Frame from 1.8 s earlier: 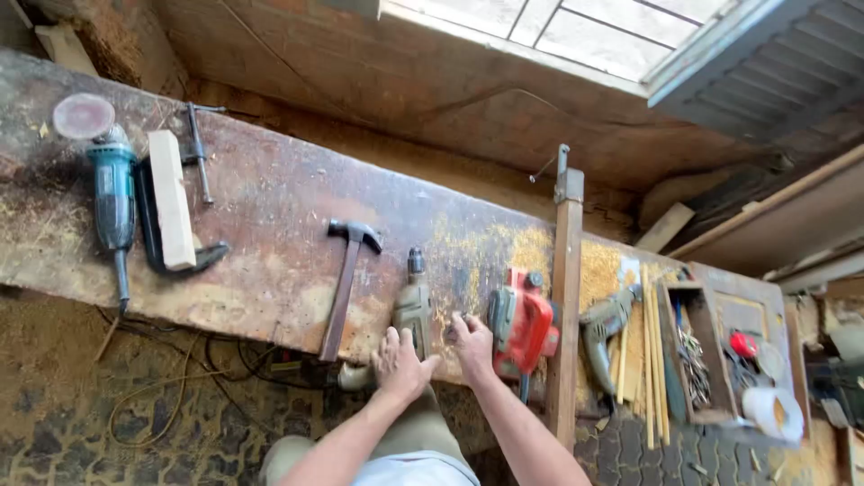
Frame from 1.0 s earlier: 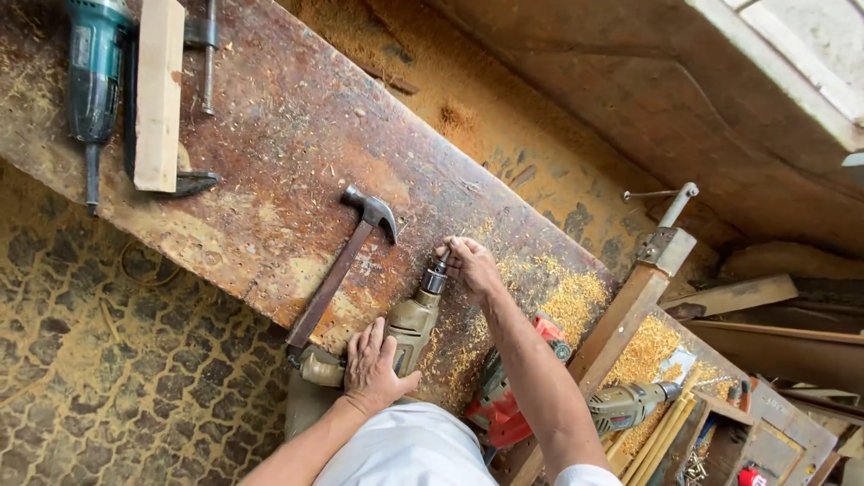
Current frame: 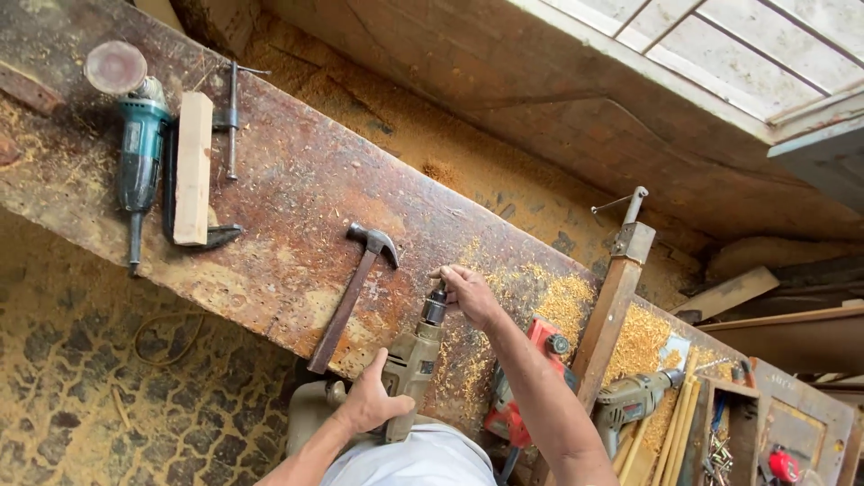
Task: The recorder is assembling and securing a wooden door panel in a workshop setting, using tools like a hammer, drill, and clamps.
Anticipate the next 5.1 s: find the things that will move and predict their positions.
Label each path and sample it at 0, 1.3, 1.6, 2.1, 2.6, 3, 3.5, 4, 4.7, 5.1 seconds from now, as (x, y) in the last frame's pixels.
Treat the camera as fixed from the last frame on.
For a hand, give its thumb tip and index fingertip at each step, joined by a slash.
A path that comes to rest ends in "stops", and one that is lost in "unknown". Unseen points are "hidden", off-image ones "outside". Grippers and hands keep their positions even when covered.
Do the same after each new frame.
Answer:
tan electric drill: (410, 367) outside outside outside (365, 442) (423, 481) outside outside outside outside
metal chuck key: hidden hidden hidden hidden hidden outside (453, 481) outside outside outside
small drill bit: (443, 283) outside outside (423, 412) (380, 340) (440, 367) outside outside outside outside
left hand: (409, 401)/(386, 352) outside outside unknown
right hand: (445, 268)/(432, 278) outside outside (587, 482)/(587, 474) (655, 456)/(661, 444) outside outside outside outside outside

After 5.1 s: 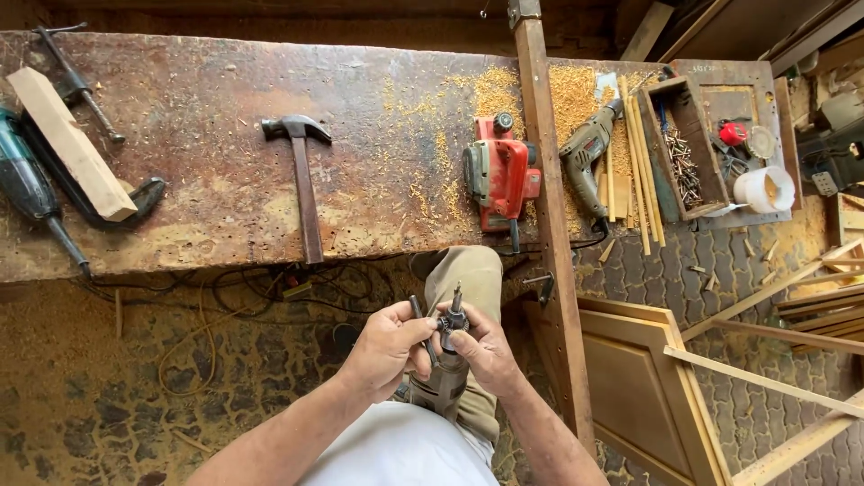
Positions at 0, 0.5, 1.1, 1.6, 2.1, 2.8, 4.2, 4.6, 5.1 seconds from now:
tan electric drill: (439, 381) (445, 387) (451, 363) (444, 374) (446, 386) (453, 382) (448, 389) (443, 392) (453, 369)
claw hammer: (304, 186) (304, 186) (278, 180) (250, 268) (292, 430) (358, 369) (294, 240) stops
metal chuck key: (428, 328) (435, 333) (438, 318) (426, 351) (431, 346) (455, 326) (446, 335) (442, 338) (453, 322)
small drill bit: (458, 297) (469, 306) (473, 295) (465, 336) (471, 327) (495, 307) (481, 307) (475, 312) (491, 298)
left hand: (429, 322)/(433, 326) (442, 337)/(443, 337) (297, 212)/(280, 210) (281, 297)/(279, 297) (329, 416)/(321, 419) (402, 370)/(389, 367) (451, 337)/(445, 331) (451, 337)/(442, 330) (415, 286)/(400, 270)
right hand: (454, 338)/(439, 311) (447, 329)/(443, 324) (450, 316)/(447, 321) (436, 354)/(444, 350) (442, 348)/(445, 349) (466, 326)/(466, 330) (456, 345)/(461, 315) (457, 357)/(456, 319) (464, 313)/(459, 319)

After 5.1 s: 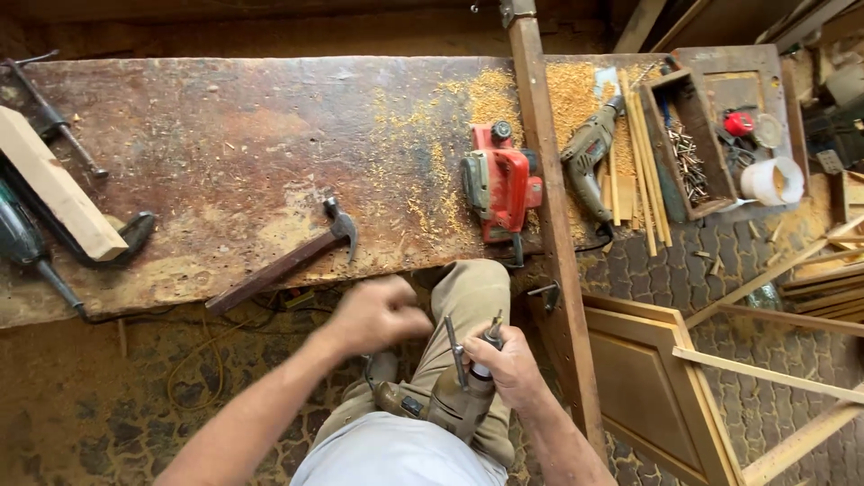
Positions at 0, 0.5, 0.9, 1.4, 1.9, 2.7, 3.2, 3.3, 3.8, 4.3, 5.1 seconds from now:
tan electric drill: (458, 402) (465, 405) (464, 405) (458, 399) (473, 410) (458, 413) (464, 415) (461, 410) (457, 410) (462, 420) (459, 422)
claw hammer: (288, 262) (321, 324) (351, 414) (383, 446) (363, 416) (418, 369) (404, 393) (410, 397) (428, 395) (435, 401) (380, 435)
metal chuck key: (456, 351) (460, 347) (459, 341) (465, 337) (468, 342) (452, 343) (433, 355) (437, 356) (450, 355) (461, 366) (461, 358)
left hand: (415, 312)/(398, 294) (346, 315)/(348, 306) (390, 425)/(386, 416) (398, 421)/(391, 415) (404, 408)/(396, 396) (455, 336)/(455, 313) (436, 342)/(436, 325) (439, 341)/(434, 326) (449, 334)/(442, 324) (467, 347)/(461, 331) (402, 422)/(391, 410)
right hand: (467, 342)/(462, 347) (470, 335)/(472, 342) (469, 345)/(470, 350) (476, 334)/(476, 339) (481, 335)/(481, 338) (471, 371)/(454, 343) (480, 368)/(464, 339) (472, 365)/(462, 340) (476, 367)/(471, 329) (475, 352)/(465, 347) (473, 342)/(472, 350)

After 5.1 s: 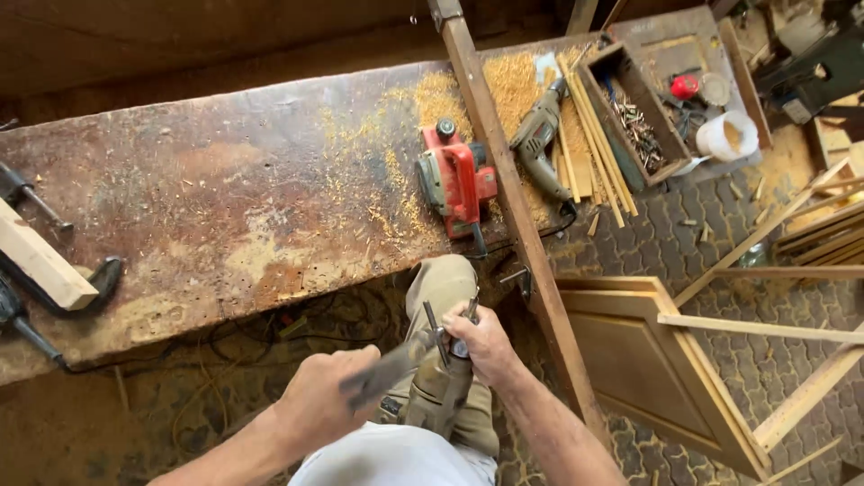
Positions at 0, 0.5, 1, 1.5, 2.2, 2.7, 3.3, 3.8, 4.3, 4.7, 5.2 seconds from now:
tan electric drill: (439, 392) (434, 373) (438, 381) (439, 388) (536, 344) (515, 347) (494, 350) (417, 384) (353, 355) (350, 413) hidden
claw hammer: (344, 394) (351, 409) (345, 366) (368, 354) (543, 284) (661, 119) (661, 119) hidden hidden hidden hidden
metal chuck key: (436, 331) (431, 321) (436, 311) (408, 318) hidden hidden hidden hidden hidden hidden hidden
small drill bit: (473, 306) (469, 294) (477, 286) (455, 288) (582, 332) hidden hidden hidden (308, 280) (295, 360) hidden
left hand: (379, 393)/(366, 381) (395, 405)/(381, 400) (397, 334)/(393, 309) (403, 326)/(402, 316) (544, 276)/(548, 264) (639, 181)/(632, 174) (449, 392)/(434, 383) (408, 414)/(395, 413) (380, 379)/(333, 342) (335, 409)/(336, 403) (316, 325)/(303, 318)
right hand: (447, 313)/(447, 322) (441, 308)/(441, 316) (446, 303)/(447, 310) (430, 323)/(437, 315) (551, 341)/(559, 339) unknown

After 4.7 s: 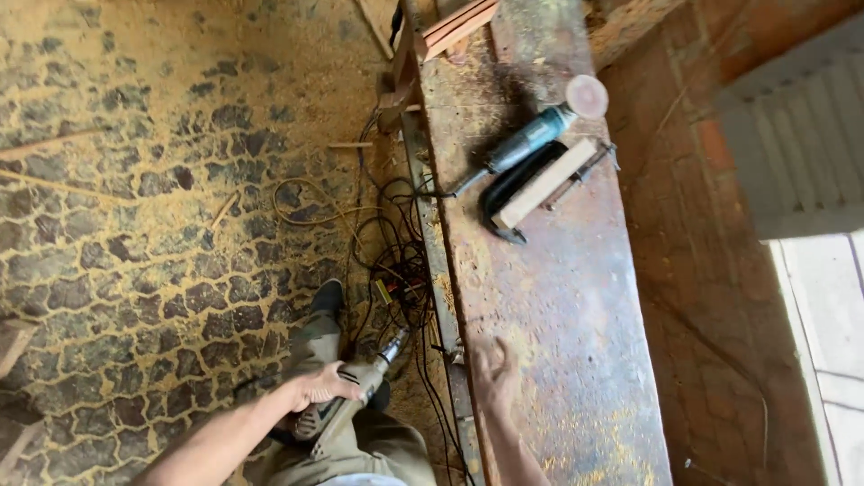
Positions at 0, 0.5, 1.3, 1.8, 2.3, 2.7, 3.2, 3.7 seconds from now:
teal angle grinder: (529, 138) (529, 138) (521, 128) (380, 179) hidden hidden hidden hidden
left hand: (362, 398)/(342, 363) (410, 323)/(410, 298) (504, 164)/(506, 148) (366, 224)/(364, 200) (395, 237)/(395, 230) (438, 276)/(436, 270) (382, 235)/(375, 226) (485, 202)/(480, 182)
right hand: (473, 354)/(492, 343) (486, 313)/(520, 304) (474, 300)/(507, 292) (480, 307)/(514, 302) (479, 312)/(515, 299) (466, 279)/(501, 267) (472, 284)/(511, 273) (480, 262)/(517, 256)

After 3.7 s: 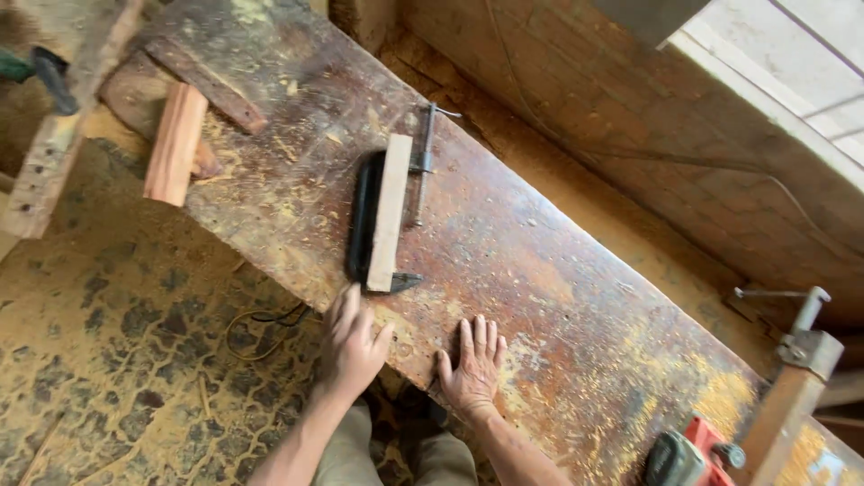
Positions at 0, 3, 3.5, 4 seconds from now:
long wooden bar clamp: (780, 425) (780, 425) (780, 425) (678, 485)
right hand: (442, 353)/(468, 319) (481, 408)/(485, 401) (472, 483)/(475, 469) outside

